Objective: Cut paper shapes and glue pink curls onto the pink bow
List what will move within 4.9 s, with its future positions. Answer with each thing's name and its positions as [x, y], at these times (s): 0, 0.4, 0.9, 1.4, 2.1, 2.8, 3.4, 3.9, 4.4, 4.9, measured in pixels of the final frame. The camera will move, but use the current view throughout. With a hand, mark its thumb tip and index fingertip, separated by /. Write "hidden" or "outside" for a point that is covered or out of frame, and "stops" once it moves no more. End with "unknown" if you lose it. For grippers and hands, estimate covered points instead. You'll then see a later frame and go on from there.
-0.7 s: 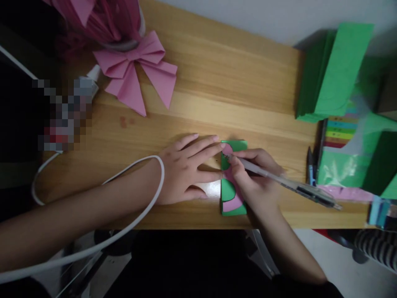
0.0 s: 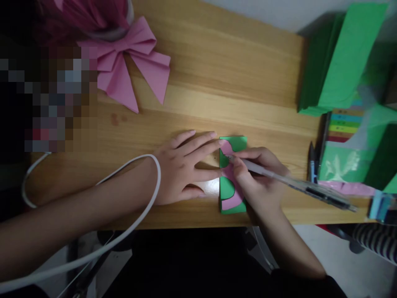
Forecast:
clear gel pen: [290, 182] [295, 184] [294, 185] [294, 185] [292, 187] [301, 191] [297, 192] [292, 190] [273, 212] [259, 229]
left hand: [205, 192]/[225, 172] [205, 192]/[224, 173] [205, 191]/[225, 173] [205, 191]/[224, 172] [205, 192]/[225, 172] [206, 194]/[223, 171] [206, 194]/[224, 172] [205, 194]/[221, 172] [205, 194]/[222, 171] [206, 188]/[218, 164]
right hand: [232, 160]/[233, 158] [234, 159]/[236, 159] [232, 160]/[234, 159] [231, 161]/[234, 158] [232, 160]/[234, 159] [239, 164]/[239, 167] [238, 169]/[236, 172] [229, 170]/[230, 171] unknown

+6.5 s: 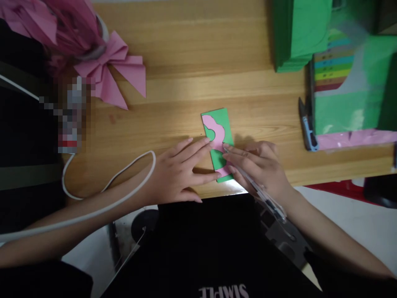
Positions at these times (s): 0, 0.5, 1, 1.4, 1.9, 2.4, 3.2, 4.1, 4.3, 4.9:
clear gel pen: [259, 190] [256, 183] [267, 161] [265, 158] [266, 160] [267, 156] [266, 157] [281, 166] [284, 169] [291, 175]
right hand: [229, 163]/[223, 158] [228, 157]/[225, 148] [223, 152]/[224, 151] [222, 151]/[221, 149] [220, 153]/[219, 150] [221, 151]/[221, 149] [221, 152]/[220, 149] [229, 156]/[229, 154] [230, 157]/[232, 157] [234, 160]/[235, 161]

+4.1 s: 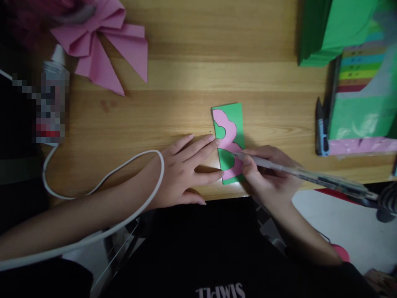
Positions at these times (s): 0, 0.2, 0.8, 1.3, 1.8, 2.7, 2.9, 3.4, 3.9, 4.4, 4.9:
clear gel pen: [301, 175] [304, 178] [312, 186] [315, 190] [309, 198] [295, 201] [295, 202] [287, 198] [282, 196] [262, 159] [256, 139]
pink curly paper template: [228, 144] [228, 144] [228, 145] [228, 145] [228, 145] [228, 144] [228, 145] [229, 145] [229, 145] [233, 150] [236, 156]
folded green paper: [230, 144] [229, 143] [229, 143] [229, 143] [229, 143] [229, 144] [230, 144] [229, 145] [229, 145] [230, 146] [233, 151]
left hand: [206, 202]/[224, 173] [206, 201]/[223, 173] [207, 200]/[223, 173] [206, 201]/[223, 173] [205, 201]/[223, 176] [206, 202]/[226, 176] [205, 202]/[227, 175] [206, 202]/[225, 175] [205, 203]/[225, 176] [207, 202]/[224, 174] [216, 178]/[212, 167]
right hand: [240, 158]/[240, 156] [241, 159]/[243, 159] [245, 163]/[245, 164] [247, 169]/[248, 168] [245, 173]/[244, 171] [244, 175]/[240, 174] [244, 176]/[238, 176] [237, 178]/[235, 178] [234, 179]/[229, 179] [246, 170]/[242, 163] [275, 163]/[260, 143]

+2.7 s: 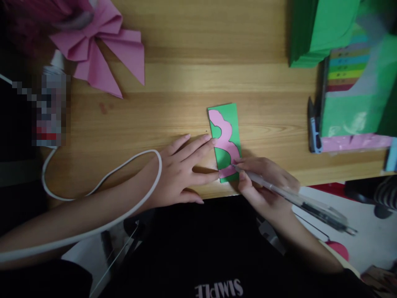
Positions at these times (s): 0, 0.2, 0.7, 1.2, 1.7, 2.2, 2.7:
clear gel pen: hidden hidden hidden hidden hidden [381, 260] [356, 274]
pink curly paper template: [224, 143] [224, 144] [224, 144] [225, 144] [228, 148] [231, 155] [214, 171]
folded green paper: [225, 143] [226, 143] [225, 144] [225, 144] [228, 146] [231, 153] [231, 153]
left hand: [204, 201]/[223, 174] [204, 201]/[224, 173] [204, 200]/[222, 173] [204, 201]/[222, 174] [205, 200]/[222, 173] [213, 176]/[209, 166] [214, 182]/[208, 182]
right hand: [240, 173]/[235, 172] [239, 174]/[234, 173] [234, 176]/[231, 176] [230, 176]/[225, 177] [241, 167]/[238, 161] [268, 160]/[254, 141] [272, 174]/[263, 152]

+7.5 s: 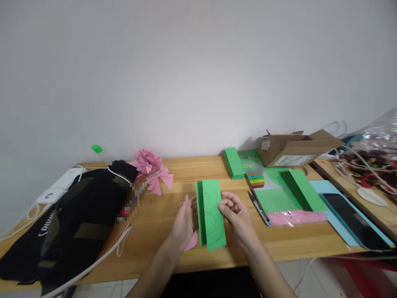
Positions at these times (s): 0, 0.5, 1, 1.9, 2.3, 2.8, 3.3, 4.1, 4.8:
pink curly paper template: [192, 239] [192, 239] [192, 239] [192, 239] [184, 227] [174, 212] [158, 212] [135, 210] [137, 210]
folded green paper: [212, 214] [211, 198] [235, 158] stops
left hand: [193, 193]/[205, 195] [212, 199]/[212, 187] [193, 192]/[194, 189] [182, 225]/[185, 221] [180, 226]/[185, 221] [148, 198]/[151, 192] [135, 191]/[136, 193] [128, 187]/[124, 172] [120, 185]/[118, 171]
right hand: [219, 202]/[219, 196] [205, 211]/[211, 187] [230, 156]/[233, 152] [188, 202]/[187, 202] [182, 209]/[184, 211] [175, 210]/[180, 215] unknown

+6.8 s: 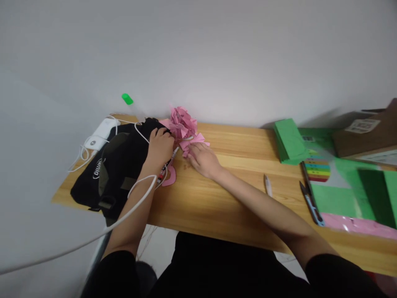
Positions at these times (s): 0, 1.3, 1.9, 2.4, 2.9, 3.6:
left hand: [172, 143]/[174, 143] [173, 148]/[172, 144] [175, 146]/[170, 146] [177, 146]/[172, 143] [176, 145]/[172, 147] [192, 181]/[194, 176]
right hand: [188, 155]/[186, 150] [243, 161]/[236, 157] [244, 162]/[237, 159] [244, 162]/[236, 161] stops

